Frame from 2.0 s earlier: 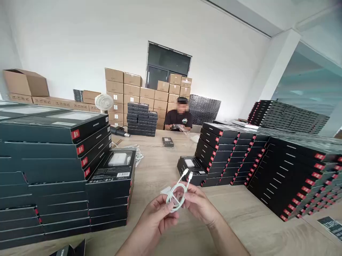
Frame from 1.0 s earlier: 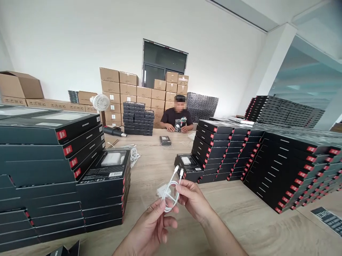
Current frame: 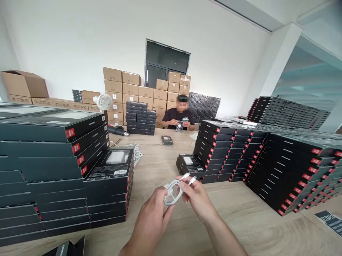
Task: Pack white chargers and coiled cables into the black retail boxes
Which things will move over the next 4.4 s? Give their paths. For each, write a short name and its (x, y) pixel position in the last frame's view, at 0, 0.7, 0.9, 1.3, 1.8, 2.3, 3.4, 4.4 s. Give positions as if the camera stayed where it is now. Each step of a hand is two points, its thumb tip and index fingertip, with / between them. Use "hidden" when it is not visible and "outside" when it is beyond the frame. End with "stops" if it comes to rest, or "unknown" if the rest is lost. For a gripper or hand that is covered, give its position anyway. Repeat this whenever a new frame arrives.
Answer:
coiled white cable: (173, 192) (173, 193) (173, 194) (170, 194) (169, 193) (167, 192) (168, 193) (164, 197)
left hand: (175, 205)/(169, 200) (167, 194)/(166, 210) (167, 195)/(161, 211) (165, 192)/(160, 209) (165, 191)/(164, 205) (165, 191)/(165, 200) (169, 194)/(169, 203) (167, 200)/(168, 204)
right hand: (180, 182)/(176, 181) (183, 182)/(182, 175) (184, 183)/(182, 172) (181, 185)/(178, 189) (174, 189)/(173, 194) (169, 189)/(170, 191) (170, 190)/(168, 192) (166, 189)/(164, 196)

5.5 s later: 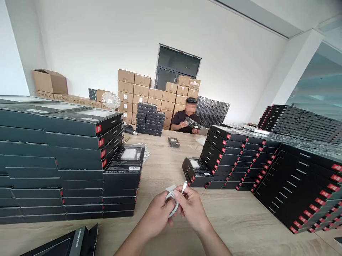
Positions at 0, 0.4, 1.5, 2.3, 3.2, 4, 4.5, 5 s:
coiled white cable: (172, 202) (173, 203) (171, 196) (170, 197) (191, 194) (192, 185) (186, 190) (191, 184)
clear plastic tray with white charger: (171, 188) (171, 188) (171, 188) (171, 188) (171, 188) (171, 188) (178, 200) (182, 195)
left hand: (179, 197)/(181, 203) (179, 196)/(180, 206) (176, 196)/(175, 202) (176, 194)/(174, 198) (178, 192)/(175, 199) (164, 205)/(168, 210) (171, 210)/(167, 188) (178, 200)/(177, 190)
right hand: (175, 190)/(173, 196) (174, 191)/(173, 197) (178, 188)/(174, 196) (179, 192)/(172, 185) (195, 176)/(189, 184) (183, 184)/(189, 192) (187, 198)/(185, 196) (186, 191)/(185, 187)

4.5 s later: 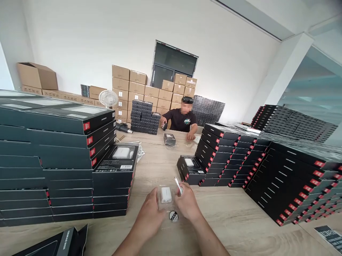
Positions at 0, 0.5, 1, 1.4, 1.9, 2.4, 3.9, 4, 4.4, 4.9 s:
coiled white cable: (179, 188) (184, 183) (183, 190) (167, 197) (167, 198) (165, 197) (166, 197) (166, 197) (171, 197) (166, 195)
clear plastic tray with white charger: (167, 200) (169, 195) (161, 189) (158, 187) (159, 186) (157, 185) (158, 184) (159, 185) (161, 187) (159, 185)
left hand: (164, 209)/(161, 187) (170, 199)/(170, 189) (164, 188)/(163, 183) (165, 191)/(162, 184) (166, 193)/(161, 183) (162, 193)/(157, 180) (162, 192)/(156, 174) (163, 192)/(157, 175) (167, 203)/(163, 179) (162, 202)/(153, 174)
right hand: (180, 197)/(178, 195) (179, 190)/(178, 186) (191, 175)/(181, 174) (170, 185)/(170, 174) (176, 191)/(173, 184) (168, 195)/(167, 186) (178, 184)/(176, 186) (179, 183)/(177, 186) (181, 181)/(179, 183) (174, 188)/(174, 187)

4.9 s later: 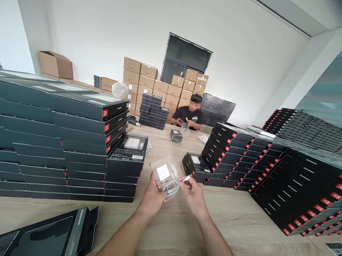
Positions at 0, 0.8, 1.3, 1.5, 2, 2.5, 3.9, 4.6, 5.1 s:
coiled white cable: (172, 188) (174, 197) (172, 199) (170, 199) (170, 201) (168, 207) (171, 200) (173, 193) (176, 202)
clear plastic tray with white charger: (166, 178) (173, 185) (168, 185) (166, 186) (166, 187) (165, 192) (168, 187) (174, 182) (176, 188)
left hand: (168, 194)/(160, 167) (174, 192)/(174, 177) (169, 181)/(169, 173) (167, 181)/(167, 175) (169, 185)/(168, 173) (166, 188)/(167, 178) (168, 184)/(168, 171) (176, 201)/(175, 185) (179, 206)/(179, 189)
right hand: (180, 182)/(180, 181) (183, 180)/(180, 173) (180, 179)/(177, 173) (178, 179)/(179, 176) (178, 181)/(172, 174) (176, 186)/(169, 179) (178, 186)/(177, 172) (175, 199)/(172, 186) (189, 178)/(186, 168)

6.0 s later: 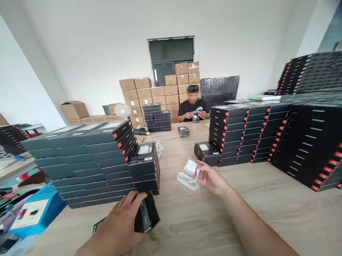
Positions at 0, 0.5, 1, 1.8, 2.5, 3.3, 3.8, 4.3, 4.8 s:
coiled white cable: (188, 181) (198, 172) (208, 173) (203, 175) (190, 167) hidden hidden hidden hidden
clear plastic tray with white charger: (189, 173) (210, 166) (219, 167) (210, 167) (187, 160) (187, 175) (186, 176) (186, 178) (187, 180)
black retail box with window: (131, 217) (182, 195) (190, 186) (197, 181) (180, 170) (180, 171) (179, 171) (174, 173) (176, 172)
left hand: (138, 233)/(147, 197) (191, 205)/(187, 170) (198, 199)/(195, 165) (204, 193)/(196, 158) (194, 175)/(172, 156) (178, 169)/(179, 163) (178, 169)/(184, 168) (182, 168)/(186, 167) (182, 169)/(187, 171)
right hand: (198, 168)/(196, 160) (225, 172)/(231, 161) (238, 172)/(243, 163) (240, 169)/(230, 157) (194, 154)/(191, 154) (197, 166)/(197, 161) (198, 166)/(194, 166) (193, 169)/(190, 169) (194, 167)/(190, 170)

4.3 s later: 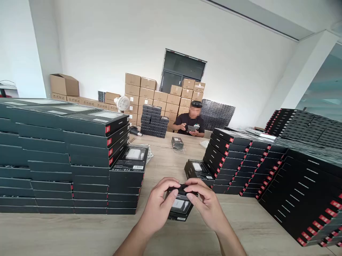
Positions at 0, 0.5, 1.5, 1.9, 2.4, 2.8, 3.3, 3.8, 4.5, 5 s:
clear plastic tray with white charger: (180, 204) (180, 207) (183, 208) (187, 208) (188, 212) (187, 211) (188, 214) (188, 214) (189, 214) (186, 208)
black retail box with window: (179, 203) (180, 205) (183, 208) (188, 210) (189, 212) (188, 214) (189, 216) (188, 214) (189, 216) (186, 211)
left hand: (177, 190)/(181, 189) (177, 191)/(181, 195) (183, 195)/(190, 198) (185, 194)/(189, 199) (186, 203)/(191, 206) (183, 197)/(190, 198) (180, 202)/(190, 198) (175, 204)/(186, 201) (172, 203)/(186, 204) (179, 194)/(179, 180)
right hand: (189, 194)/(185, 192) (191, 191)/(186, 194) (195, 197)/(189, 194) (197, 190)/(188, 190) (196, 209)/(192, 199) (199, 196)/(189, 194) (199, 200)/(190, 197) (199, 198)/(189, 197) (199, 196)/(189, 197) (194, 198)/(188, 183)

